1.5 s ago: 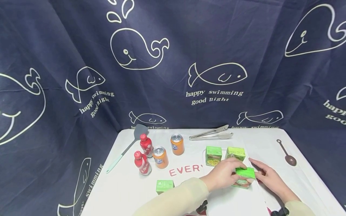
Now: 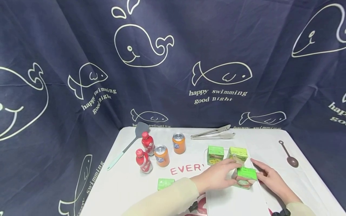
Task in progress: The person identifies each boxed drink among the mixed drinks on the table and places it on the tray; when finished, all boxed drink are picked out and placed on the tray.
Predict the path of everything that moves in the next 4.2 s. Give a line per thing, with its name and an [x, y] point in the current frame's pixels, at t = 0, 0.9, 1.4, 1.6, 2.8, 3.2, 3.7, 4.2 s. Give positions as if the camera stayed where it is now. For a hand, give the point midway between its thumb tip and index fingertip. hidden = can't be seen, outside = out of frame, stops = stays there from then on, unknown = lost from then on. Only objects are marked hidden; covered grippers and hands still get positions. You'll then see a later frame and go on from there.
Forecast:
green juice carton with yellow fruit print: [165, 185] [165, 185] [165, 185] [165, 185] [170, 189] [170, 189] [173, 188] [178, 186]
left hand: [244, 174] [204, 180] [184, 186] [180, 187] [173, 187] [173, 187] [174, 186] [180, 184]

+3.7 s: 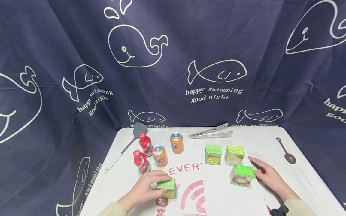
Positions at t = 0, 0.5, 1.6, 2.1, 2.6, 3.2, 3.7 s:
green juice carton with yellow fruit print: [168, 188] [173, 186] [196, 176] [207, 176] [216, 174] [219, 176] [218, 175]
left hand: [171, 186] [177, 184] [201, 174] [214, 173] [223, 171] [226, 173] [226, 173]

